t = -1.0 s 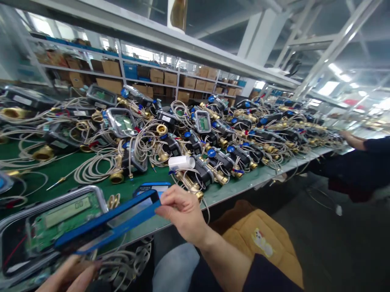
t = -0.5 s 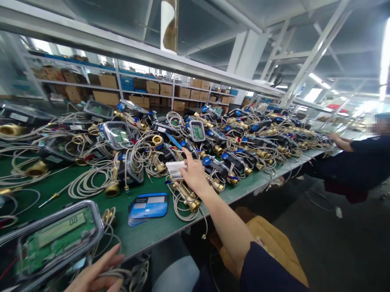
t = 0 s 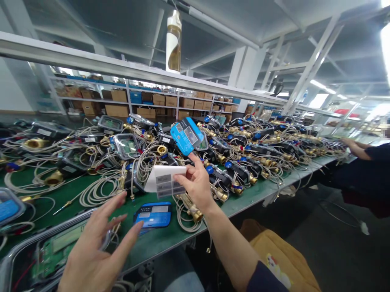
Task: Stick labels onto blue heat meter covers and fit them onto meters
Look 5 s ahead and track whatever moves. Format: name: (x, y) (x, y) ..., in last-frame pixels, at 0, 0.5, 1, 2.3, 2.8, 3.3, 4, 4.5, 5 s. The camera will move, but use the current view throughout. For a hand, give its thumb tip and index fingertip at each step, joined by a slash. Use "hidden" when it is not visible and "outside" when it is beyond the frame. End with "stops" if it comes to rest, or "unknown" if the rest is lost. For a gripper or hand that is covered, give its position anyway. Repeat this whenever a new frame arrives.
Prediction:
blue meter cover: (186, 135) (170, 152) (139, 165) (180, 156) (224, 104) (154, 172) (137, 187) (113, 242) (126, 242)
white rolled label sheet: (167, 181) (144, 228) (136, 245) (144, 221) (190, 159) (194, 166) stops
small barcode label: hidden hidden hidden hidden hidden (132, 230) (111, 267) (40, 249) (64, 247)
right hand: (173, 175)/(183, 153) (148, 210)/(162, 172) (139, 217)/(146, 184) (143, 212)/(158, 181) (191, 147)/(208, 124) (145, 238)/(156, 186) (139, 236)/(144, 209) (145, 231)/(148, 241) (147, 231)/(156, 215)

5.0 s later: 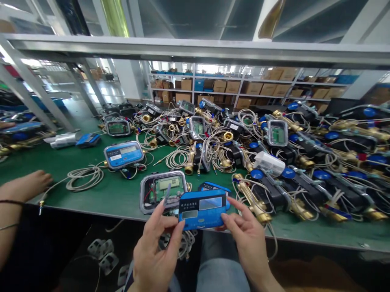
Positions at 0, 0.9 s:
small barcode label: (168, 192) (170, 205)
left hand: (176, 222)/(172, 212) (154, 207)/(163, 204)
right hand: (221, 211)/(225, 199) (223, 200)/(225, 201)

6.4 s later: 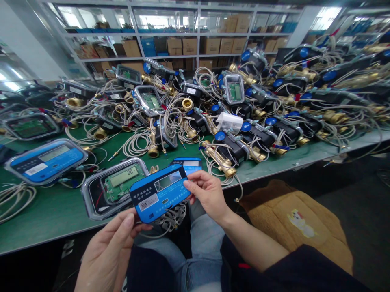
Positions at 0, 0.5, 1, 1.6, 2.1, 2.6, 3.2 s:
blue meter cover: (160, 193) (159, 193) (146, 194) (143, 194) (90, 193) (94, 182) (115, 195)
small barcode label: (148, 202) (146, 203) (133, 207) (126, 204) (71, 207) (79, 195) (99, 207)
heat meter with clear case: (116, 188) (116, 188) (116, 188) (116, 188) (116, 188) (116, 188) (113, 198)
left hand: (135, 210)/(140, 205) (142, 212)/(137, 208) (126, 215)/(120, 211) (119, 216)/(115, 209) unknown
right hand: (183, 181)/(186, 181) (180, 183)/(184, 183) (172, 186)/(179, 182) (168, 191)/(176, 192) (135, 177)/(145, 175) (134, 172)/(139, 176) (143, 186)/(148, 191)

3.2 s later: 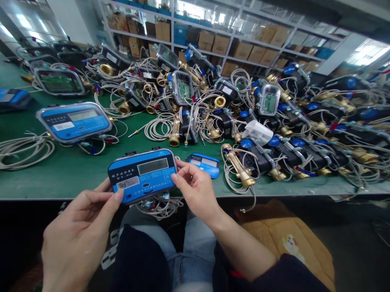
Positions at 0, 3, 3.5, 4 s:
right hand: (172, 174)/(176, 180) (174, 177)/(178, 183) (175, 177)/(179, 184) (167, 177)/(176, 163)

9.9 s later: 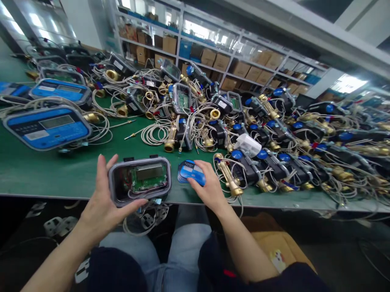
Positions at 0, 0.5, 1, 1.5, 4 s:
blue meter cover: (192, 172) (192, 172) (196, 173) (197, 173) (181, 211)
right hand: (189, 177)/(192, 160) (189, 182)/(193, 167) (195, 179)/(192, 177) (197, 181)/(194, 181) (196, 223)/(173, 194)

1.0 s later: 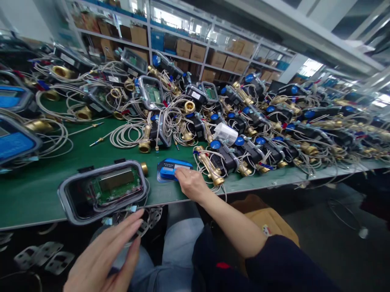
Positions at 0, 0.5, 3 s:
blue meter cover: (174, 170) (175, 170) (146, 215)
left hand: (134, 235)/(140, 221) (160, 232)/(167, 219) (166, 245)/(172, 246)
right hand: (176, 176)/(173, 174) (178, 178)/(176, 178) (167, 224)/(145, 197)

